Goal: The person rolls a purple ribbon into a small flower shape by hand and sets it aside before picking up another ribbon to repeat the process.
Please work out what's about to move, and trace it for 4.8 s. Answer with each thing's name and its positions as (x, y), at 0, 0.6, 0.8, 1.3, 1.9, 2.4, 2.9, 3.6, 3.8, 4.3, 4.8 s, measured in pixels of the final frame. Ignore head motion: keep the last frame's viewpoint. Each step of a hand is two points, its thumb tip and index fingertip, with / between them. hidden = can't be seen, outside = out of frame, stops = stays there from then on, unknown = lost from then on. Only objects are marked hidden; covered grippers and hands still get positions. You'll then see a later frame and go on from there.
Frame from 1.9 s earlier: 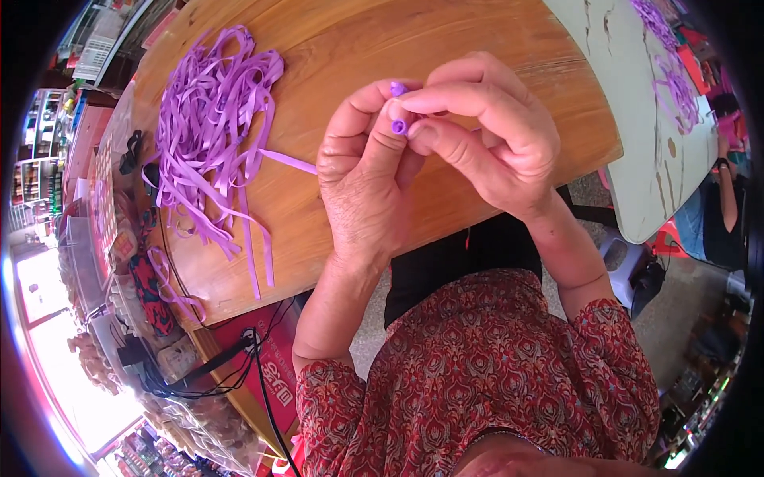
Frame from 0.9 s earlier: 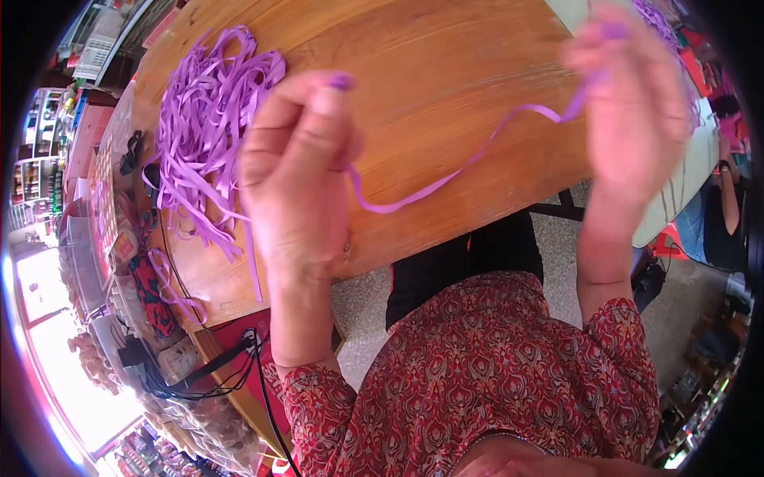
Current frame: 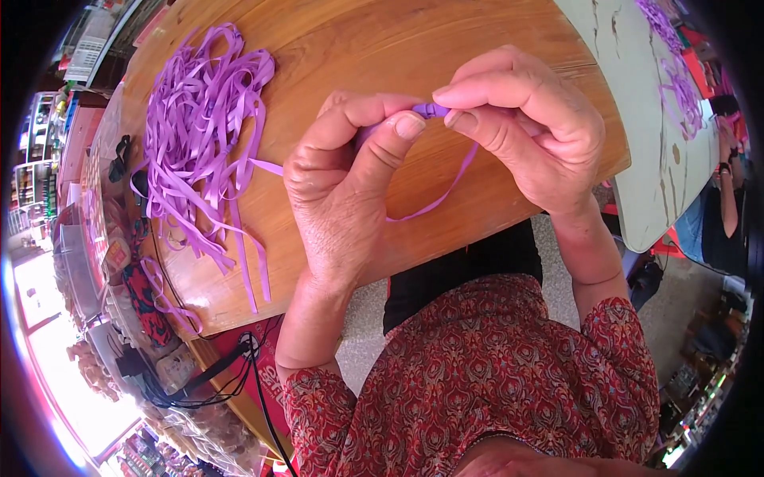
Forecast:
purple ribbon with clasp: (432, 111) (436, 130) (430, 127) (434, 121) (440, 141) (447, 152) (453, 166) (442, 126) (445, 122) (445, 125) (465, 153)
left hand: (413, 125)/(410, 106) (412, 142)/(415, 132) (416, 141)/(415, 132) (414, 139)/(410, 125) (431, 156)/(430, 131) (429, 161)/(431, 147) (449, 175)/(444, 158) (396, 115)/(437, 117) (438, 134)/(446, 119) (436, 136)/(442, 125) (465, 166)/(465, 161)
right hand: (457, 118)/(452, 96) (451, 131)/(446, 117) (443, 129)/(433, 114) (446, 131)/(433, 91) (446, 157)/(447, 120) (441, 167)/(446, 138) (449, 181)/(454, 150) (470, 131)/(462, 110) (475, 127)/(466, 108) (465, 134)/(455, 103) (506, 170)/(497, 128)

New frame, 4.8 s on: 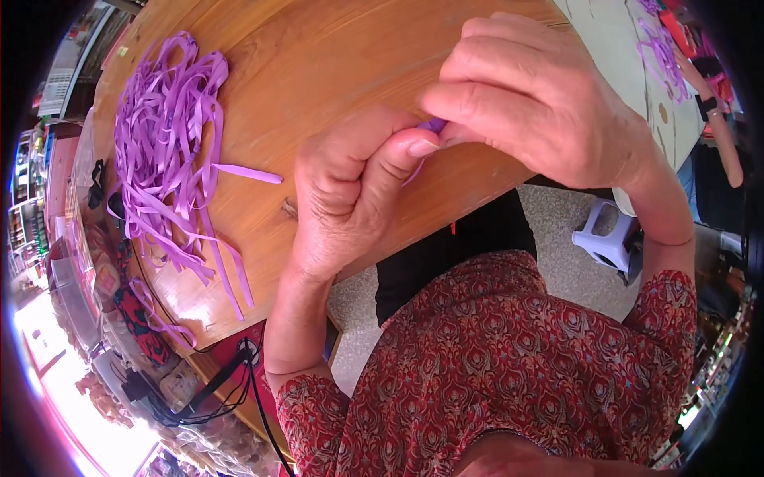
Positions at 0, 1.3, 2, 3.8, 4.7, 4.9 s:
purple ribbon with clasp: (432, 125) (454, 146) (659, 59) (666, 74) stops
left hand: (431, 138)/(432, 134) (473, 185)/(459, 152) (368, 106)/(372, 97) (450, 117)/(431, 117) (461, 117)/(445, 117) (460, 113)/(449, 109)
right hand: (478, 138)/(460, 90) (467, 158)/(483, 185) (687, 50)/(680, 41) unknown

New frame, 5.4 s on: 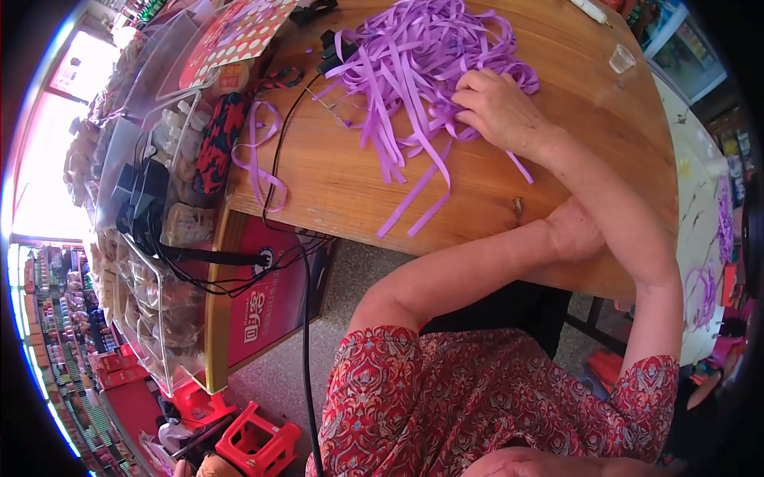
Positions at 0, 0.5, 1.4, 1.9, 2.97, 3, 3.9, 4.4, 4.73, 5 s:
purple ribbon with clasp: (460, 101) (498, 64) (617, 193) (614, 205) (601, 166) (610, 172) (602, 185) (597, 193) (628, 212) (633, 186)
left hand: (614, 232)/(626, 214) (617, 230)/(625, 218) (611, 192)/(623, 174) (605, 195)/(619, 188) (601, 158)/(621, 142) (605, 170)/(625, 154) (610, 195)/(608, 191) (613, 206)/(612, 202) (621, 200)/(623, 194) (618, 189)/(620, 181)
right hand: (463, 114)/(459, 99) (506, 83)/(498, 77) (631, 166)/(608, 158) (632, 169)/(608, 152) (642, 220)/(633, 209) (640, 220)/(632, 207) (635, 212)/(646, 189) (624, 225)/(630, 215) (639, 227)/(627, 218) (645, 211)/(632, 180)

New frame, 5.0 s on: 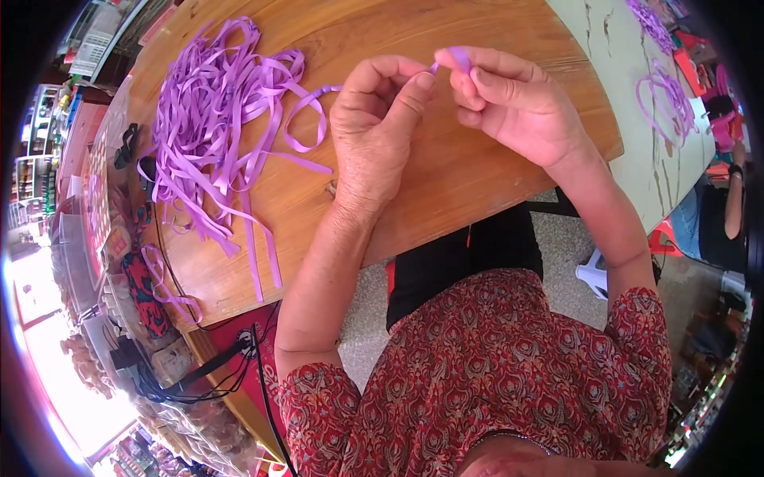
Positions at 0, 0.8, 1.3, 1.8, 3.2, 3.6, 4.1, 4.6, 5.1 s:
purple ribbon with clasp: (444, 62) (416, 71) (420, 77) (427, 92) (398, 66) (401, 67) (414, 72) (430, 71) (432, 72)
left hand: (428, 82)/(423, 71) (424, 86)/(423, 82) (417, 86)/(423, 81) (418, 88)/(421, 90) (399, 72)/(399, 69) (398, 75)/(403, 67) (410, 79)/(415, 70) (421, 90)/(417, 73) (416, 90)/(416, 74)
right hand: (484, 77)/(437, 55) (447, 90)/(431, 62) (447, 83)/(433, 71) (451, 84)/(431, 75) (427, 66)/(423, 65) (436, 61)/(434, 47) (443, 74)/(438, 70) (466, 79)/(454, 77) (465, 65)/(454, 64)

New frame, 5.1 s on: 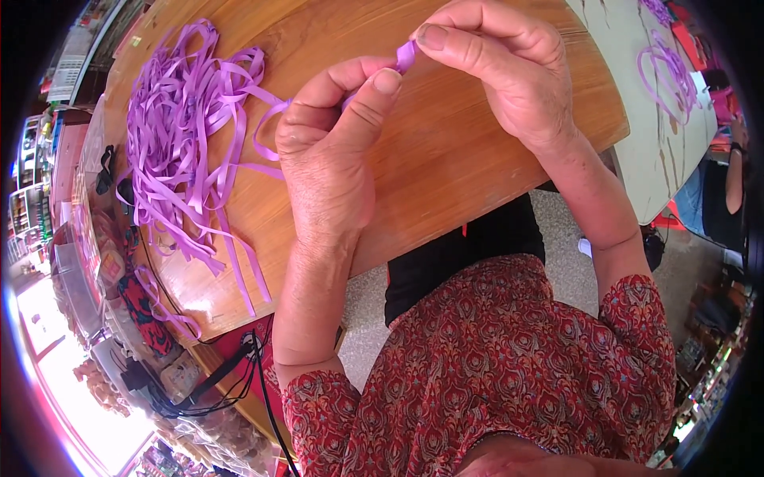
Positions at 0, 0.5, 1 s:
purple ribbon with clasp: (403, 57) (402, 56) (348, 105)
right hand: (444, 46)/(429, 45) (456, 50)/(428, 39) (433, 94)/(405, 52)

